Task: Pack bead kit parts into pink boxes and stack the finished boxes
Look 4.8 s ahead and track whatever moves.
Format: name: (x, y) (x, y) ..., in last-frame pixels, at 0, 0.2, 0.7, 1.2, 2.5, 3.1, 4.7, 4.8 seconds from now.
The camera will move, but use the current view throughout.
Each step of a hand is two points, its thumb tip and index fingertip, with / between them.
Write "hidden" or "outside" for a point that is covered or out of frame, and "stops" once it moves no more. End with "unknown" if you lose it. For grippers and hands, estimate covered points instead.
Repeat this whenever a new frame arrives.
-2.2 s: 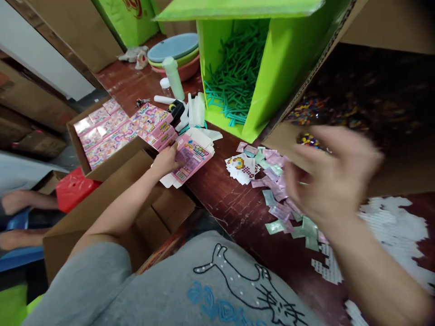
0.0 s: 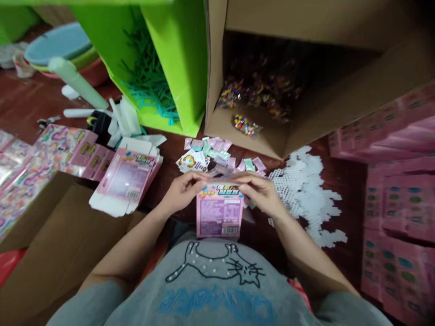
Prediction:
pink kit box: (220, 209) (222, 211) (201, 202) (179, 186) (200, 201) (200, 201) (191, 208) (192, 208)
clear bag of colored beads: (245, 125) (245, 125) (245, 125) (245, 125) (237, 130) (242, 156) hidden (291, 163)
white pattern card: (193, 162) (193, 162) (193, 162) (190, 159) (242, 145) (258, 170) hidden (285, 175)
left hand: (205, 184)/(204, 183) (209, 182)/(206, 181) (180, 187)/(175, 185) (146, 185)/(140, 184) (237, 155)/(225, 132) (254, 164)/(240, 152) (179, 216)/(203, 184) (182, 213)/(205, 185)
right hand: (233, 187)/(230, 185) (235, 181)/(235, 180) (220, 172)/(212, 161) (193, 161)/(190, 157) (238, 143)/(246, 142) (253, 160)/(251, 157) unknown

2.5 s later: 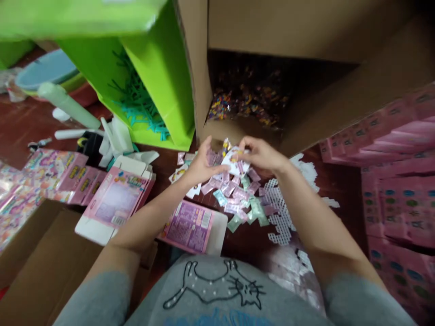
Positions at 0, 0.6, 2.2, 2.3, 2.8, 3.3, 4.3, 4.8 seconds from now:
pink kit box: (190, 227) (190, 227) (186, 232) (187, 232) (189, 242) (206, 244) (198, 244) (203, 245)
clear bag of colored beads: (226, 149) (234, 175) hidden (285, 177) (290, 172) (222, 187) (200, 212) (200, 198)
white pattern card: (232, 163) (254, 189) hidden (282, 191) (290, 195) (229, 216) (218, 217) (224, 219)
white plastic pegboard: hidden hidden hidden (299, 173) (295, 167) (219, 177) hidden hidden
left hand: (228, 175)/(216, 151) (245, 183)/(232, 170) (174, 241)/(198, 204) (178, 238)/(199, 205) (186, 235)/(180, 208) (206, 240)/(198, 208) (202, 236)/(191, 190) (205, 201)/(202, 191)
right hand: (228, 160)/(237, 159) (244, 179)/(243, 175) unknown

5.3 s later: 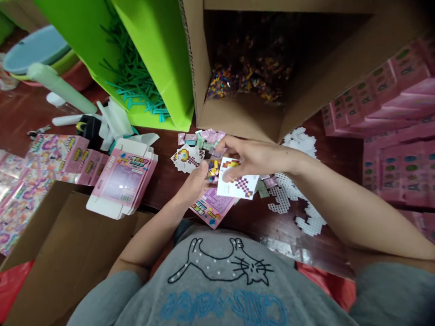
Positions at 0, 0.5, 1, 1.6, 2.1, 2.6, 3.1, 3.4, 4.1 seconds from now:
pink kit box: (213, 206) (218, 200) (194, 203) (184, 202) (171, 190) (164, 186) (169, 187) (169, 187) (175, 191)
clear bag of colored beads: (215, 170) (232, 164) (190, 197) (162, 188) (152, 178) (147, 183) (161, 185) (169, 189) (159, 186)
white pattern card: (237, 180) (250, 172) (206, 204) (167, 186) (159, 175) (156, 183) hidden hidden hidden
left hand: (211, 164)/(224, 169) (217, 202)/(207, 168) (197, 219)/(176, 200) (177, 208)/(161, 182) (168, 200)/(150, 177) (165, 201)/(142, 183) (170, 204)/(149, 184) (181, 200)/(164, 179) (179, 200)/(148, 161)
right hand: (226, 179)/(216, 161) (239, 171)/(237, 163) (216, 179)/(221, 198) (168, 181)/(166, 183) (159, 175)/(157, 170) (158, 175)/(154, 156) (167, 177)/(170, 170) (175, 181)/(183, 182) (167, 179)/(167, 181)

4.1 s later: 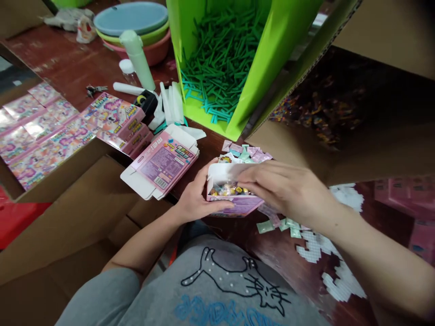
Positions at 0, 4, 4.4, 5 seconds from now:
pink kit box: (233, 197) (297, 212) (308, 231) (270, 202)
clear bag of colored beads: (229, 189) hidden (356, 234) hidden
left hand: (230, 207)/(214, 157) (280, 237)/(290, 204) (292, 255)/(306, 207) (263, 209)/(257, 181)

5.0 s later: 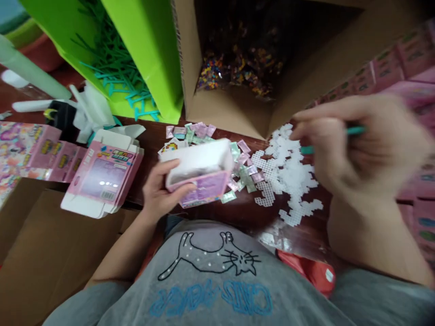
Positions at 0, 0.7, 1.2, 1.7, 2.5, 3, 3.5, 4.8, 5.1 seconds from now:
pink kit box: (198, 178) (228, 192) (221, 193) (228, 197) (209, 205) (219, 202) (219, 208) hidden hidden
pink kit box: (102, 175) (102, 175) (102, 175) (102, 175) (102, 175) (102, 175) (102, 175) (113, 174) (99, 179)
left hand: (194, 187)/(180, 164) (202, 216)/(204, 194) (207, 213)/(196, 194) (212, 215)/(198, 173) (204, 191)/(197, 189) (200, 177)/(195, 167) (208, 181)/(200, 178) (129, 178)/(88, 156) (100, 161)/(64, 149)

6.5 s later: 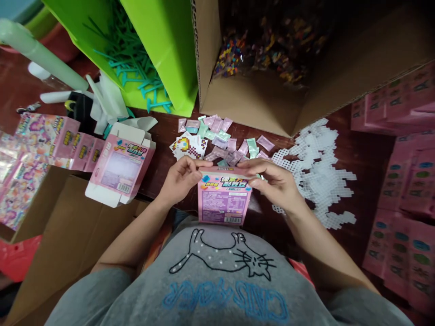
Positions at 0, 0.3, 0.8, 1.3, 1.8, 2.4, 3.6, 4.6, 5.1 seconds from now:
pink kit box: (224, 197) (222, 195) (212, 197) (182, 189) (198, 186) (202, 189) (202, 189) (205, 191) (231, 182)
clear bag of colored beads: hidden hidden hidden hidden hidden (226, 57) (282, 189) (317, 154) (314, 149)
left hand: (206, 174)/(194, 174) (207, 174)/(199, 171) (200, 186)/(200, 173) (154, 178)/(152, 177) (169, 175)/(166, 174) (184, 161)/(180, 146) unknown
right hand: (243, 181)/(241, 177) (235, 173)/(237, 172) (226, 179)/(225, 177) (191, 152)/(189, 134) (193, 133)/(194, 139) (225, 81)/(225, 56) (288, 192)/(280, 192) (310, 139)/(323, 134) (300, 141)/(341, 120)

